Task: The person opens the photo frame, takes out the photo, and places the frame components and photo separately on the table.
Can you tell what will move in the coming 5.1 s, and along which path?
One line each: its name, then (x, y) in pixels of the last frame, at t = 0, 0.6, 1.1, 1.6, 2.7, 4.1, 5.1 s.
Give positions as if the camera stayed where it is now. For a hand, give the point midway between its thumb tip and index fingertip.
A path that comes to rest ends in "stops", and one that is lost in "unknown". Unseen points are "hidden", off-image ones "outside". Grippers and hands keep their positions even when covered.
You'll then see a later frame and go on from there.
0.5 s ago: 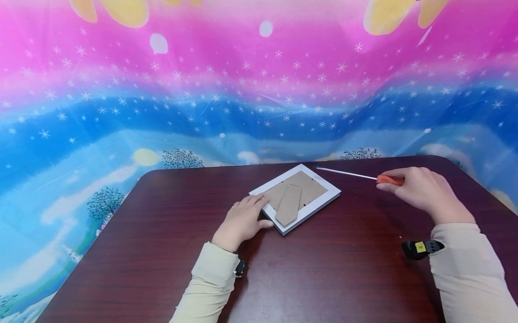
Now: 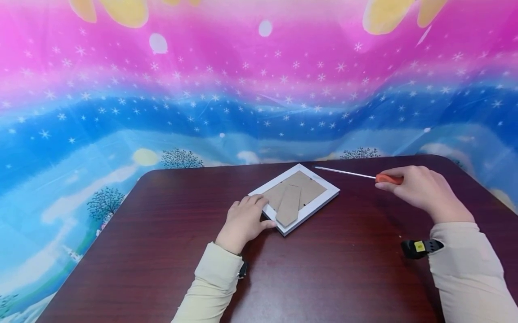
orange-handled screwdriver: (368, 176) (369, 177) (368, 177) (368, 177) (368, 176) (365, 176) (343, 184)
right hand: (380, 179) (380, 180) (379, 180) (379, 180) (378, 180) (376, 180) (356, 188)

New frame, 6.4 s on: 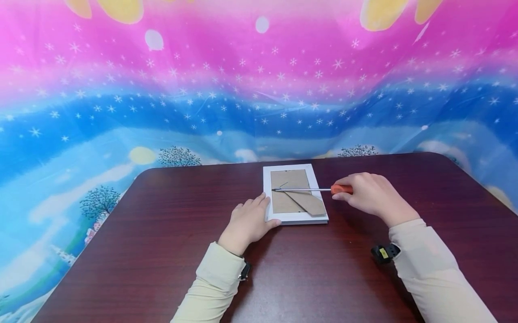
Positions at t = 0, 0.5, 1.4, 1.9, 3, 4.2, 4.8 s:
orange-handled screwdriver: (325, 189) (324, 189) (321, 179) (313, 166) (318, 168) (301, 156) (292, 156)
right hand: (337, 192) (337, 190) (335, 178) (326, 165) (329, 170) (313, 154) (306, 151)

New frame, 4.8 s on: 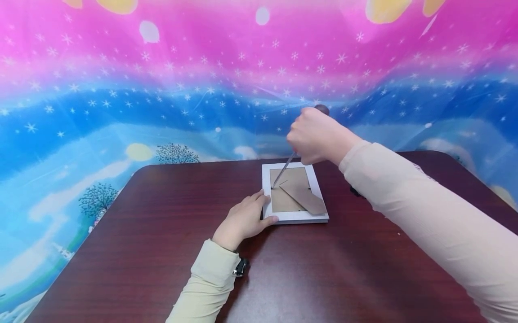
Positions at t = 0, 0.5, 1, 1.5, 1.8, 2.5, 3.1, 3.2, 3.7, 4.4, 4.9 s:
white photo frame with cardboard back: (293, 191) (293, 191) (292, 191) (293, 191) (283, 198) (292, 191) stops
orange-handled screwdriver: (293, 154) (312, 160) (298, 154) (277, 157) (260, 131) (289, 154) (311, 162) (313, 164) (322, 169) (337, 173) (339, 172)
right hand: (307, 149) (325, 158) (313, 151) (283, 149) (263, 153) (301, 146) (323, 161) (325, 163) (335, 171) (349, 175) (352, 173)

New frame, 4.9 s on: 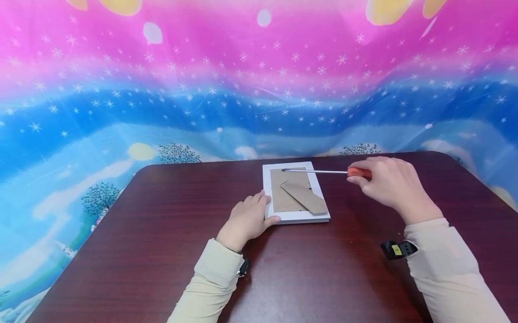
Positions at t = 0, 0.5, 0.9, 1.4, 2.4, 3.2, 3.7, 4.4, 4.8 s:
orange-handled screwdriver: (340, 172) (340, 171) (342, 171) (344, 170) (351, 167) (346, 170) stops
left hand: (278, 208) (278, 210) (280, 211) (279, 209) (277, 214) (285, 218) (277, 207) (276, 207) (274, 211)
right hand: (353, 173) (354, 173) (355, 172) (358, 172) (363, 170) (358, 172) stops

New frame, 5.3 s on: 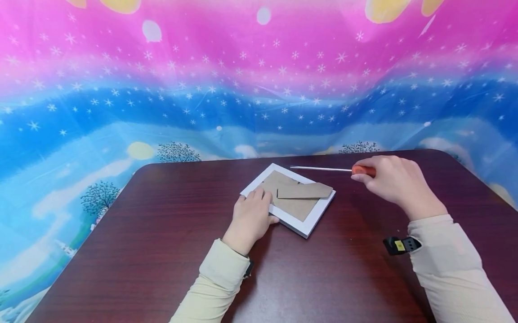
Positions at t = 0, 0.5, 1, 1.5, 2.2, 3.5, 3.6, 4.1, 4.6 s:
white photo frame with cardboard back: (288, 196) (288, 196) (290, 196) (287, 196) (291, 192) (298, 188) stops
orange-handled screwdriver: (345, 170) (344, 171) (345, 170) (345, 170) (344, 170) (336, 175) (333, 177) (324, 184) (320, 186)
left hand: (277, 212) (282, 211) (266, 200) (264, 206) (268, 210) (267, 201) stops
right hand: (356, 172) (355, 172) (356, 172) (356, 172) (356, 172) (349, 178) (346, 179) (337, 185) (334, 188)

